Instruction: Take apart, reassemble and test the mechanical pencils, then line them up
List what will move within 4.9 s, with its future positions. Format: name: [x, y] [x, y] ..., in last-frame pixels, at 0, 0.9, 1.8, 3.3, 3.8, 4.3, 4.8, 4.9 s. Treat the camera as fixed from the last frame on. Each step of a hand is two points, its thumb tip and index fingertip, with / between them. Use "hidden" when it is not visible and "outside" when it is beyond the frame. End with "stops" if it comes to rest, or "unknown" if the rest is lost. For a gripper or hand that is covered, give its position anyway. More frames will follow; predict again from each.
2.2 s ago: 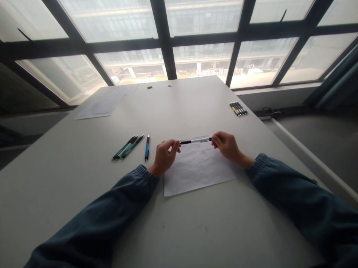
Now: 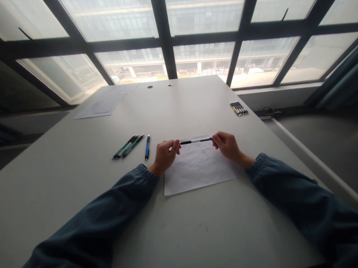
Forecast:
left hand: [179, 140]/[179, 153] [179, 141]/[179, 154] [180, 141]/[179, 153] [180, 142]/[180, 154] [178, 141]/[182, 148] [183, 143]/[182, 141] [182, 144]/[182, 144] [183, 145]/[181, 144]
right hand: [213, 136]/[215, 145] [213, 136]/[216, 145] [214, 135]/[217, 145] [214, 134]/[217, 146] [208, 141]/[208, 141] stops

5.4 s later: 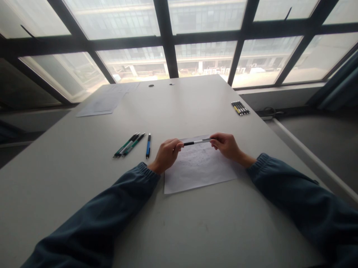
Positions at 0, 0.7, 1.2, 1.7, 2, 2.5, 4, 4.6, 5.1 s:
black and white pen barrel: [199, 141] [200, 139] [200, 139] [200, 141] [201, 142] [201, 140] [202, 144] [203, 143] [208, 138]
left hand: [182, 144]/[182, 149] [184, 143]/[184, 142] [185, 144]/[185, 144] [185, 145]/[183, 151] [183, 144]/[184, 152] [187, 147]/[184, 141] [186, 145]/[185, 150] [187, 146]/[187, 145] [178, 139]/[179, 140]

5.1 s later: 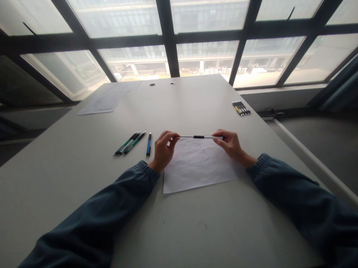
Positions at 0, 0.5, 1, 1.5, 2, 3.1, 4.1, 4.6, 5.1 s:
black and white pen barrel: [209, 137] [213, 148] [211, 158] [211, 148] stops
thin pen refill: [187, 137] [185, 134] [193, 139] [194, 140] [196, 149] [202, 153] stops
scribbled white paper sheet: [198, 163] [198, 163] [198, 163] [198, 154] stops
left hand: [179, 137]/[179, 139] [176, 136]/[176, 137] [186, 142]/[184, 144] [186, 143]/[185, 145] [191, 151]/[192, 150] [192, 153]/[192, 152] [187, 145]/[186, 147] [193, 157]/[192, 157] [191, 151]/[191, 152]
right hand: [214, 139]/[212, 139] [217, 132]/[215, 134] [208, 159]/[208, 157] [208, 145]/[206, 145] [205, 153]/[203, 152] [211, 152]/[209, 155] [214, 144]/[213, 146] [213, 146]/[212, 148] [216, 143]/[214, 143]

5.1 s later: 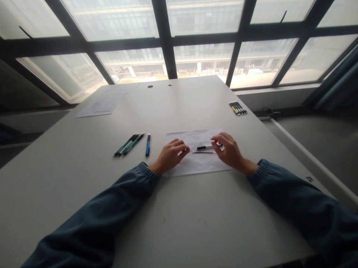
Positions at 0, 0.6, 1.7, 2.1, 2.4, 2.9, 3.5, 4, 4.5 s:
thin pen refill: [202, 153] [202, 152] [202, 146] [199, 148] [198, 148] [200, 144] [201, 142] [198, 145] [198, 145]
left hand: [189, 151]/[190, 152] [187, 147]/[187, 147] [188, 149]/[188, 148] [190, 151]/[190, 149] [191, 150]/[192, 149] [191, 149]/[189, 138] [188, 145]/[188, 145] stops
right hand: [214, 143]/[211, 143] [208, 152]/[210, 154] [209, 148]/[209, 150] [207, 150]/[206, 152] [203, 150]/[202, 152] [207, 145]/[206, 149] [208, 144]/[207, 147] [207, 146]/[206, 149] [206, 147]/[205, 150]

